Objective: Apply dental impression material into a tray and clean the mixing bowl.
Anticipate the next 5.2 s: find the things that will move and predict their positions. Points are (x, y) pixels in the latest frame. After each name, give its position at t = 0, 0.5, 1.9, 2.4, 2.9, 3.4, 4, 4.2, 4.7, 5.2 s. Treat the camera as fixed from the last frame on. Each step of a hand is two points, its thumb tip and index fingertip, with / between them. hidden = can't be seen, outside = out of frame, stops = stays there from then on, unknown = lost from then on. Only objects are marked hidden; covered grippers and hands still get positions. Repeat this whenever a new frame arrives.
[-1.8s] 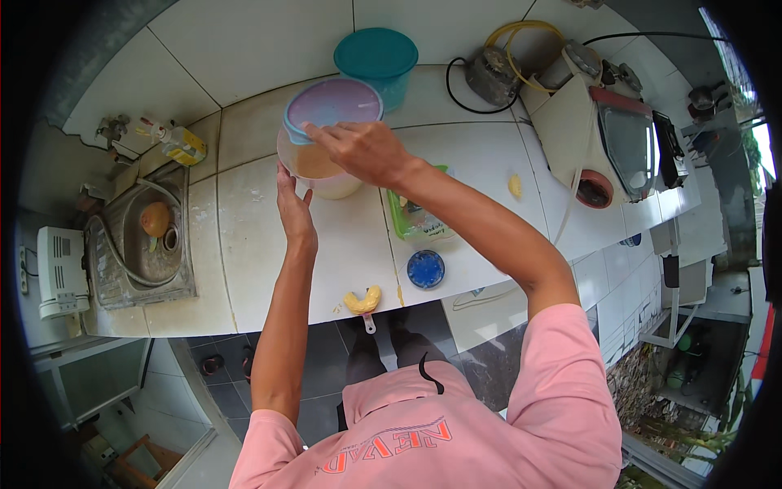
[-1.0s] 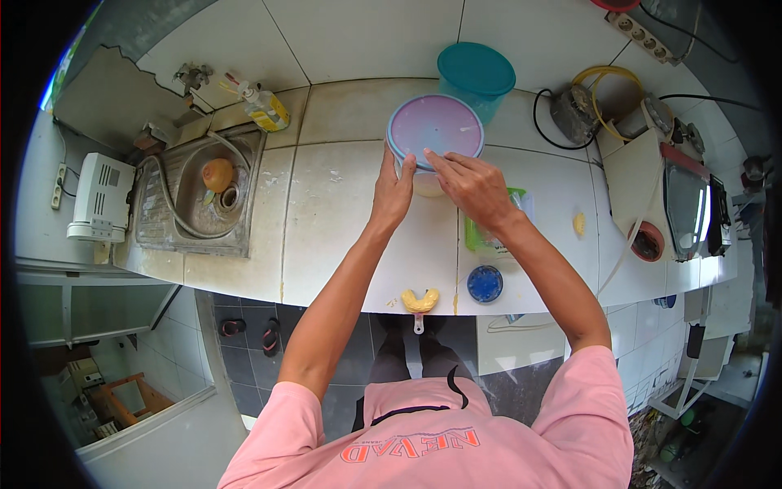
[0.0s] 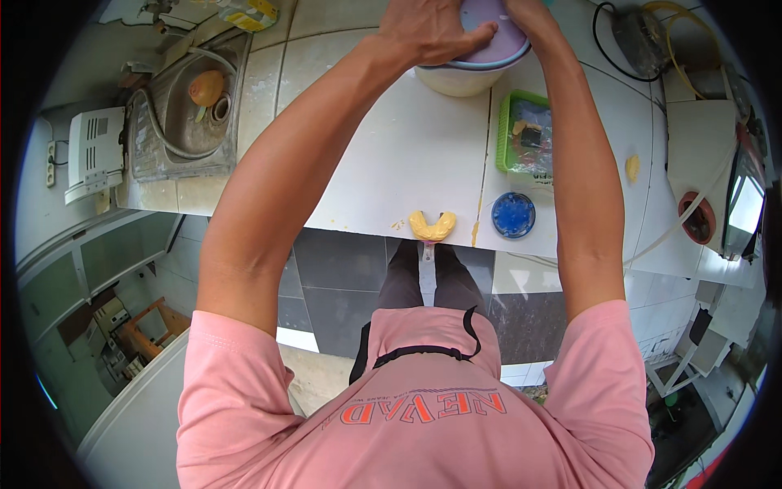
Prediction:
orange mixing bowl: (207, 87) (207, 87) (207, 87) (209, 89) (212, 80) (188, 87) (190, 85) (201, 88) (166, 85) (166, 85)
blue and yellow mixing spatula: (200, 114) (200, 114) (200, 114) (200, 114) (224, 100) (216, 110) (179, 98) (172, 109) (233, 73) (233, 75)
left hand: (490, 29)/outside (368, 126)/(334, 84) outside (230, 93)/(209, 81) (231, 106)/(232, 104) (212, 120)/(213, 117) (170, 106)/(171, 102) (164, 110)/(165, 108) (235, 72)/(241, 69) (229, 65)/(242, 62)
right hand: outside/(503, 7) (466, 260)/(486, 228) (220, 37)/(220, 37) (242, 58)/(242, 60) (228, 95)/(236, 95) (209, 117)/(207, 103) (229, 93)/(236, 79) (231, 105)/(241, 102) (238, 80)/(238, 91) (235, 76)/(235, 82)

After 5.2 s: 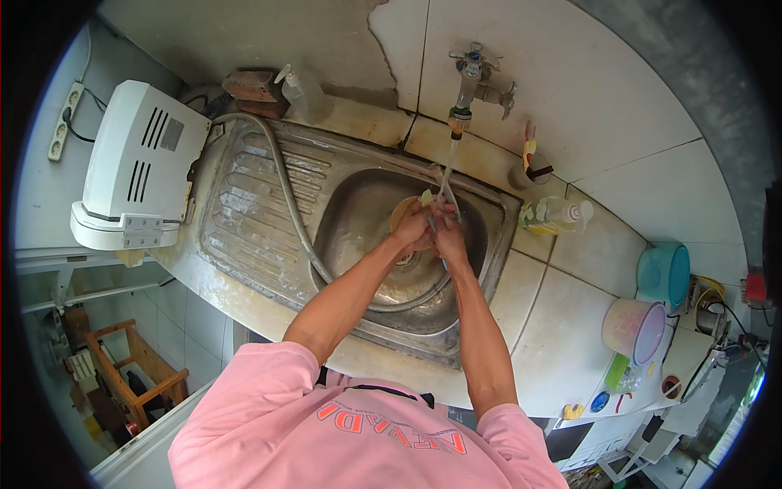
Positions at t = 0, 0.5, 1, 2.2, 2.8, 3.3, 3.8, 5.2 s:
orange mixing bowl: (408, 219) (408, 219) (408, 219) (420, 230) (424, 223) (429, 213) (395, 194) (408, 219)
blue and yellow mixing spatula: (429, 210) (433, 224) (446, 215) (498, 231) (546, 150) stops
left hand: (428, 194)/(445, 201) (434, 198)/(444, 210) (446, 208)/(447, 202) (441, 208)/(437, 209) (384, 229)/(404, 249) (407, 206)/(421, 213) (379, 208)/(395, 213) (390, 204)/(413, 206)
right hand: (436, 217)/(430, 222) (439, 221)/(429, 241) (450, 227)/(446, 230) (502, 232)/(505, 225) (425, 236)/(432, 220) (432, 207)/(433, 218) (342, 257)/(348, 251) (394, 248)/(391, 225)

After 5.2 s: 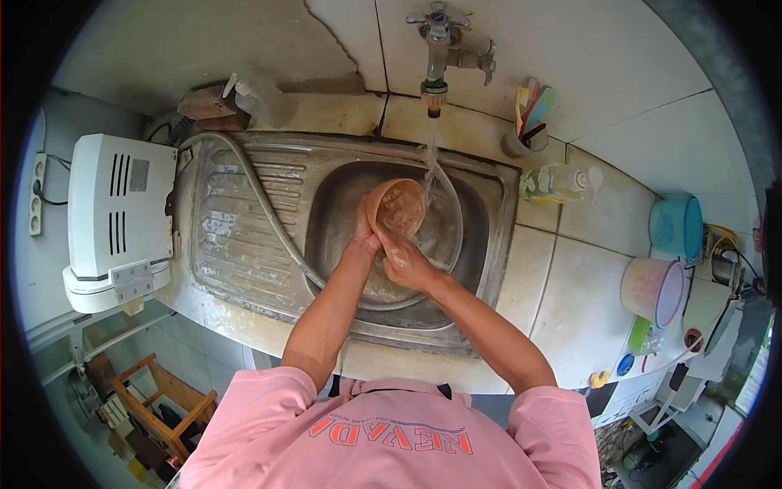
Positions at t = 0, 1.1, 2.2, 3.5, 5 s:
orange mixing bowl: (398, 208) (398, 221) (362, 151) (331, 117) (331, 117)
left hand: (377, 193)/(402, 190) (370, 193)/(397, 196) (348, 136)/(331, 126) (389, 220)/(397, 203) (316, 259)/(320, 248)
right hand: (389, 242)/(381, 218) (410, 245)/(390, 226) (411, 216)/(408, 201) (444, 225)/(444, 210) (517, 241)/(321, 175)

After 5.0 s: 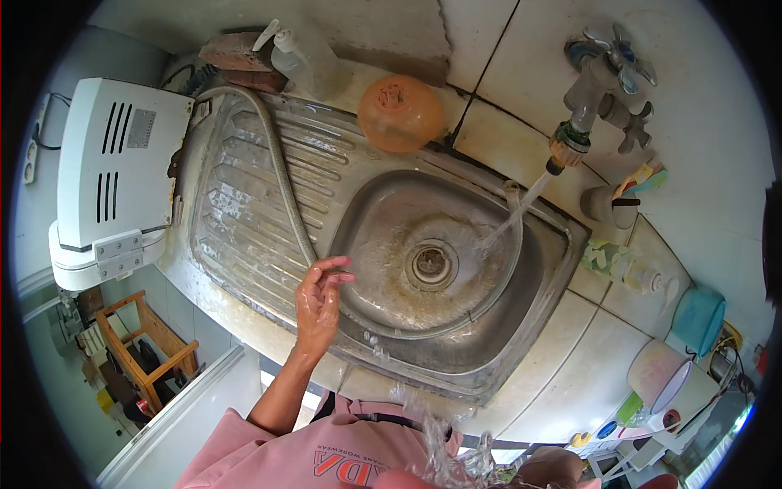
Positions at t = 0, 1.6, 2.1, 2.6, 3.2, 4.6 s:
gray flexible hose: (309, 257) (339, 300) (337, 300) (339, 303) (348, 301) (348, 301)
metal cross tap handle: (620, 56) (606, 44) (599, 41) (604, 43) (592, 48) (584, 19)
left hand: (335, 274)/(343, 261) (624, 64)/(599, 25) (597, 61)/(579, 34) (588, 62)/(575, 41) (582, 66)/(565, 34) (400, 380)/(406, 364)
right hand: outside (529, 216)/(548, 205) (521, 182)/(529, 172) (526, 171)/(496, 175) (577, 213)/(582, 190) (656, 379)/(665, 381)

